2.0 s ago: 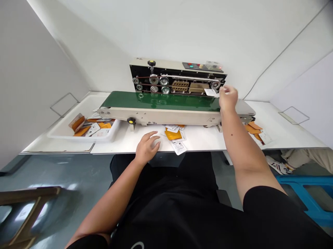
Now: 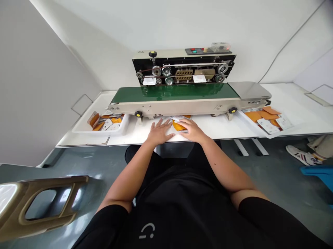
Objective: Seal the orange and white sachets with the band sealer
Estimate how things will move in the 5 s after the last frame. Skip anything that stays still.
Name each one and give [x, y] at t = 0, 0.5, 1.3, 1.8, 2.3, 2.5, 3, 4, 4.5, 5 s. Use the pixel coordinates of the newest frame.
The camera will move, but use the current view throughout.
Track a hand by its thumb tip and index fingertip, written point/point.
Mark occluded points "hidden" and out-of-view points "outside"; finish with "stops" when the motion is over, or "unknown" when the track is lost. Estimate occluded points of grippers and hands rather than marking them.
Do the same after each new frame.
white sachet: hidden [177, 131] [159, 128] [245, 65] [206, 78] stops
orange sachet: hidden hidden hidden hidden hidden hidden hidden [180, 117] [222, 77] [204, 79]
left hand: [174, 134]/[173, 123] [174, 144]/[176, 134] [163, 130]/[160, 131] [163, 130]/[163, 125] [163, 130]/[163, 124] [164, 130]/[165, 126] [174, 142]/[175, 128] [160, 127]/[158, 130] [160, 126]/[158, 129] [162, 129]/[163, 130]
right hand: [180, 133]/[176, 124] [187, 128]/[183, 121] [170, 131]/[167, 126] [244, 72]/[241, 71] [229, 84]/[225, 82] [190, 125]/[189, 119] [180, 135]/[172, 130] [182, 116]/[185, 118] [225, 75]/[229, 77] [168, 124]/[171, 129]

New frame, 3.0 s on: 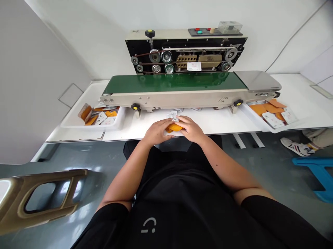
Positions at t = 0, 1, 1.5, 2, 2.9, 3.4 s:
orange sachet: hidden [181, 110] [229, 64] [211, 65] stops
orange sachet: hidden [161, 110] [163, 108] [165, 110] [105, 66] [105, 66]
white sachet: hidden [186, 126] [186, 126] [186, 126] [186, 126] [202, 113]
left hand: [174, 137]/[175, 121] [159, 120]/[157, 124] [159, 120]/[157, 123] [162, 123]/[162, 124] [172, 133]/[173, 118] [173, 137]/[175, 123]
right hand: [180, 129]/[172, 123] [184, 109]/[186, 111] [232, 63]/[236, 65] [169, 118]/[171, 122] [189, 129]/[185, 119] [203, 113]/[201, 113]

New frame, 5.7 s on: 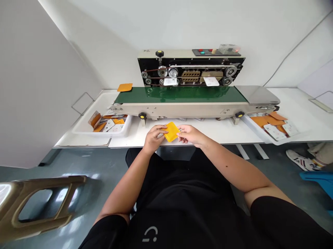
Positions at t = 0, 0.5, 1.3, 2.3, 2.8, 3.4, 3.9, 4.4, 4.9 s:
orange sachet: [172, 131] [229, 80] [203, 79] [203, 79] [203, 79] [203, 79] [203, 79] hidden hidden
white sachet: hidden hidden hidden hidden [182, 118] [181, 120] [260, 73] [133, 87] [133, 87]
white sachet: hidden hidden hidden hidden [183, 126] [183, 127] [179, 125] [179, 121] [178, 116]
orange sachet: hidden hidden hidden [198, 129] [197, 125] [190, 130] stops
left hand: [167, 134]/[167, 133] [166, 131]/[167, 127] [189, 119]/[183, 116] [184, 129]/[185, 128] [175, 120]/[175, 121] [176, 122]/[177, 122] [173, 119]/[174, 119] stops
right hand: [175, 134]/[175, 130] [232, 82]/[235, 80] [191, 118]/[193, 113] [193, 129]/[187, 126] [199, 127]/[192, 120] [186, 123]/[180, 116] [256, 83]/[256, 77] [223, 94]/[221, 92] [185, 123]/[183, 121]

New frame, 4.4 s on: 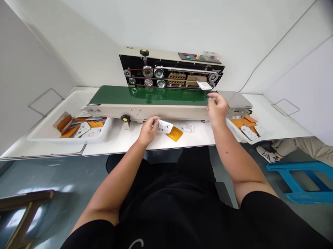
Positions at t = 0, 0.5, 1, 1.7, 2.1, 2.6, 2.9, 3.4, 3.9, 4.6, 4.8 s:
white sachet: [164, 127] [163, 121] [173, 118] [206, 87] stops
white sachet: [187, 128] [187, 128] [187, 128] [187, 128] [186, 140] [229, 98] [216, 87] [156, 80] stops
orange sachet: [175, 133] [175, 133] [175, 133] [176, 135] [174, 142] [172, 144] [172, 140] [168, 143] [200, 126] [213, 87] [219, 85]
left hand: [158, 122]/[160, 119] [158, 123]/[158, 121] [172, 139]/[179, 133] [174, 147]/[179, 132] [173, 150]/[179, 137] [172, 154]/[180, 140] [171, 147]/[178, 134] [162, 129]/[164, 124] [162, 129]/[164, 125] [162, 129]/[165, 126] [161, 129]/[165, 128]
right hand: [207, 99]/[206, 97] [172, 127]/[170, 124] [180, 118]/[180, 120] [226, 88]/[223, 86] [184, 147]/[182, 135] [232, 99]/[229, 98] [216, 82]/[216, 80] [167, 151]/[163, 137] [196, 123]/[198, 113] [220, 90]/[218, 91] [227, 88]/[224, 89]

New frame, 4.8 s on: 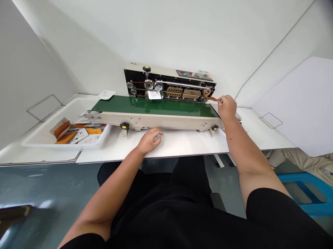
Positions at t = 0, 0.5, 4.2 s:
orange sachet: [212, 99] [206, 98] [106, 98]
right hand: [219, 101]/[217, 102] [213, 103]/[213, 98] [232, 139]/[236, 128]

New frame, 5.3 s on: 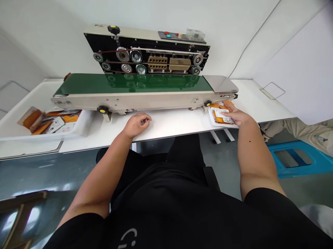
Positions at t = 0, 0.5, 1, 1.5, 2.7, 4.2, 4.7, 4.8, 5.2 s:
bunch of orange and white sachets: [222, 114] [225, 114] [244, 111] [250, 104] [156, 114] [153, 119] stops
right hand: [220, 115]/[222, 104] [225, 113]/[226, 102] [242, 110]/[252, 100] [252, 104]/[253, 101] [155, 122]/[169, 103] [154, 126]/[158, 110] [152, 127]/[157, 109] [152, 127]/[156, 111] [153, 128]/[156, 114]

